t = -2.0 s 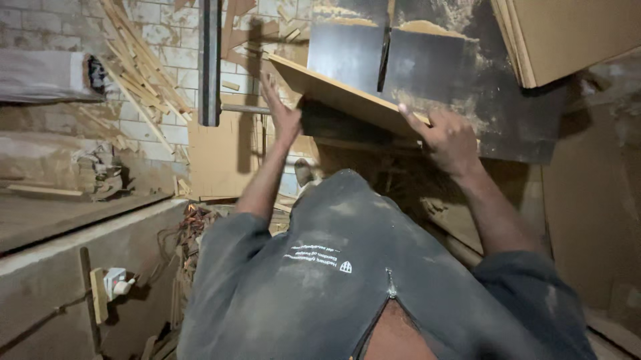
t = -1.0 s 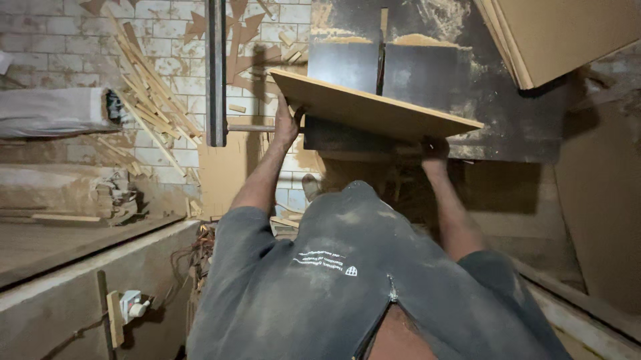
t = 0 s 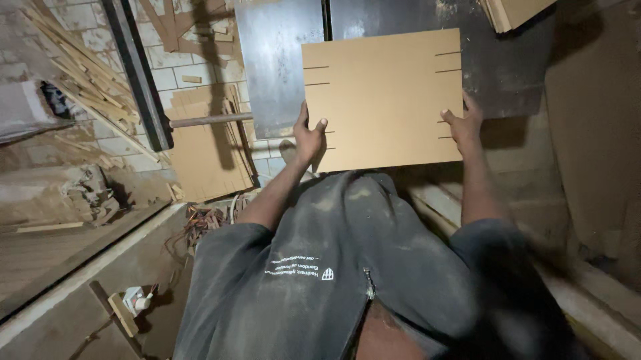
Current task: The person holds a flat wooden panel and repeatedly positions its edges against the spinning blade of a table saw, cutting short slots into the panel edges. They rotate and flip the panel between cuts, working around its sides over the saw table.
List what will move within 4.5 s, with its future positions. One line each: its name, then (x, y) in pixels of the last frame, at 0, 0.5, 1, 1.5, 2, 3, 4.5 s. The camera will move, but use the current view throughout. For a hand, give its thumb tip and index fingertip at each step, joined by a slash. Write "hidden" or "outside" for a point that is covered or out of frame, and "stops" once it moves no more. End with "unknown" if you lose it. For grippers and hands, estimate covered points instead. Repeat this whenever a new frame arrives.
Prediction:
tan wooden panel: (384, 100) (388, 88) (384, 104) (360, 95) (357, 73) (310, 93) (283, 88)
left hand: (328, 116)/(312, 90) (332, 101)/(315, 75) (326, 115)/(310, 92) (304, 113)/(288, 87) (300, 86)/(281, 59) (253, 109)/(235, 81) (225, 103)/(206, 77)
right hand: (437, 106)/(454, 81) (442, 94)/(458, 68) (435, 111)/(456, 86) (414, 101)/(430, 73) (412, 80)/(428, 50) (368, 98)/(381, 71) (340, 89)/(353, 59)

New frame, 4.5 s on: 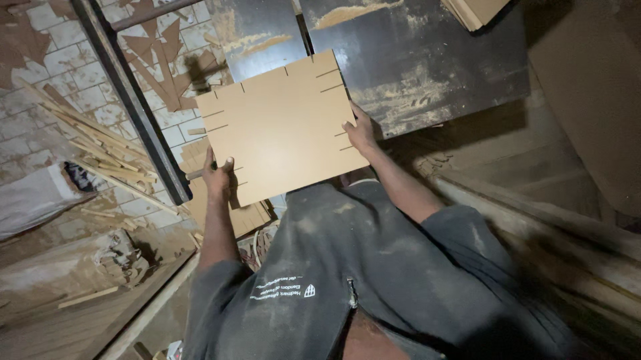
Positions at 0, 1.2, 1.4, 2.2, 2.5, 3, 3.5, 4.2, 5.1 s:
tan wooden panel: (284, 128) (318, 94) (342, 88) (359, 104) (357, 97) (375, 127) (379, 112) (381, 116) (350, 100)
left hand: (234, 154)/(213, 134) (231, 141)/(128, 158) (280, 116)/(217, 84) (278, 119)/(256, 94) (290, 117)/(259, 93) (322, 133)/(306, 113) (327, 123)/(309, 101) (327, 127)/(313, 106) (299, 109)/(279, 85)
right hand: (338, 117)/(345, 88) (399, 88)/(405, 88) (416, 88)/(422, 89) (407, 101)/(424, 83) (416, 96)/(437, 76) (425, 113)/(436, 92) (429, 100)/(441, 78) (431, 104)/(440, 86) (402, 84)/(413, 62)

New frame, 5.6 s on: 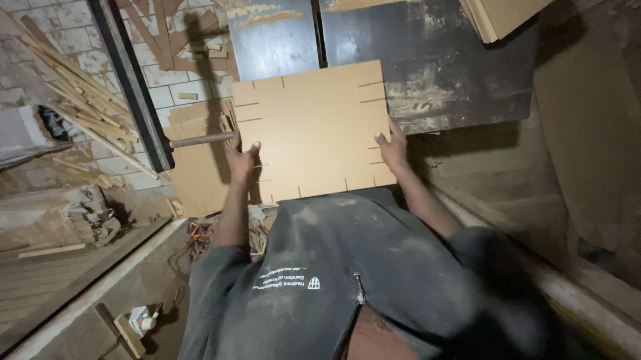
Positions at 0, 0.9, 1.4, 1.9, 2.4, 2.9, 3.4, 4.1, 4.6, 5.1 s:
tan wooden panel: (314, 131) (308, 113) (284, 125) (278, 106) (268, 156) (250, 221) (202, 163) stops
left hand: (261, 138)/(245, 118) (250, 119)/(225, 95) (228, 134)/(207, 111) (223, 119)/(204, 96) (204, 190)/(189, 178) (215, 293)/(207, 291) (198, 259)/(188, 267) (254, 194)/(255, 192) (295, 203)/(292, 202) (308, 218)/(303, 217)
right hand: (373, 127)/(383, 104) (364, 113)/(378, 86) (340, 120)/(347, 97) (337, 103)/(349, 78) (318, 151)/(320, 127) (233, 205)/(221, 188) (193, 194)/(185, 184) outside unknown

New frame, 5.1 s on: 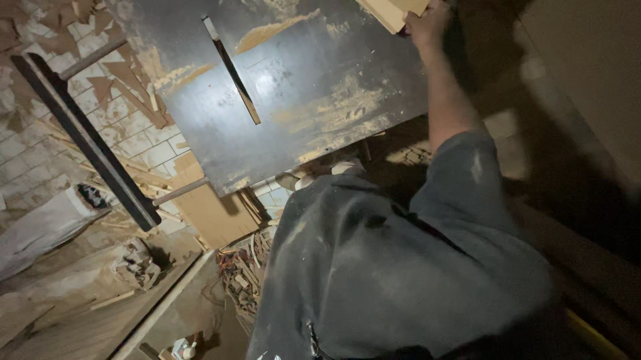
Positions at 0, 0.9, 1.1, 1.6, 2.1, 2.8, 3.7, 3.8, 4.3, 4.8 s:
tan wooden panel: (406, 8) (382, 58) (375, 103) (300, 136) (218, 157) (229, 160) (209, 160) (206, 156) (267, 182) (291, 179)
left hand: (280, 245)/(278, 243) (328, 123)/(334, 114) (335, 114)/(337, 110) (260, 179)/(257, 174) (190, 181)/(182, 171) (192, 186)/(159, 171) (182, 183)/(152, 165) (181, 183)/(148, 165) (237, 198)/(216, 182) (271, 226)/(255, 210)
right hand: outside (373, 155)/(373, 153) (356, 195)/(358, 185) (358, 134)/(413, 100) (285, 143)/(297, 118) (261, 150)/(268, 134) (252, 145)/(252, 134) (253, 143)/(255, 131) (315, 166)/(322, 153) (349, 194)/(354, 171)

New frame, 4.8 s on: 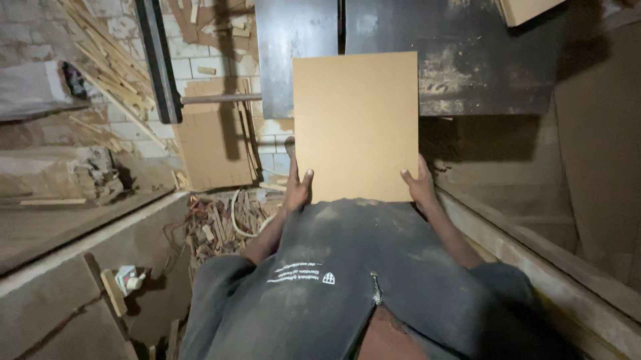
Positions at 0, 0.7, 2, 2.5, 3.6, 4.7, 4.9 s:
tan wooden panel: (357, 128) (357, 129) (385, 94) (385, 68) (370, 93) (327, 115) (322, 107)
left hand: (311, 170)/(299, 149) (316, 166)/(299, 142) (342, 133)/(326, 104) (343, 107)/(332, 76) (327, 134)/(312, 107) (290, 160)/(271, 137) (282, 149)/(267, 124)
right hand: (399, 167)/(411, 148) (396, 168)/(415, 142) (421, 133)/(444, 106) (422, 106)/(445, 77) (408, 134)/(427, 107) (374, 156)/(391, 131) (365, 148)/(379, 122)

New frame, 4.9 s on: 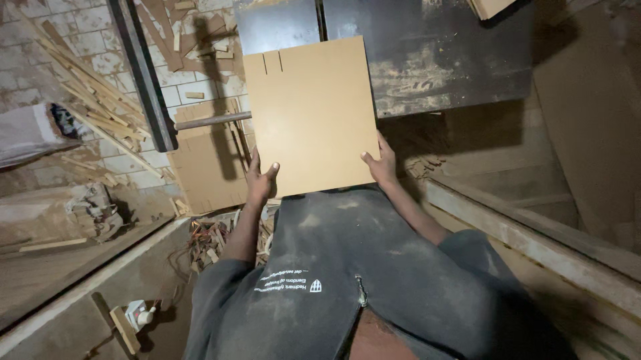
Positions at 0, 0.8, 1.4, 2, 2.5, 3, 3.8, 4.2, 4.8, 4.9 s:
tan wooden panel: (314, 117) (303, 76) (298, 120) (291, 95) (294, 99) (288, 116) (255, 109) (289, 40) (350, 131) (350, 131)
left hand: (280, 162)/(262, 140) (270, 120)/(249, 95) (266, 167)/(247, 145) (258, 142)/(241, 118) (258, 147)/(238, 124) (264, 169)/(240, 147) (208, 171)/(159, 191) (240, 121)/(207, 97) (304, 153)/(290, 132) (308, 161)/(291, 139)
right hand: (360, 151)/(371, 125) (350, 109)/(364, 80) (347, 154)/(359, 129) (337, 129)/(351, 102) (339, 135)/(354, 108) (286, 113)/(272, 79) (289, 76)/(290, 71) (374, 56)/(369, 49) (392, 140)/(395, 136) (393, 156)/(403, 138)

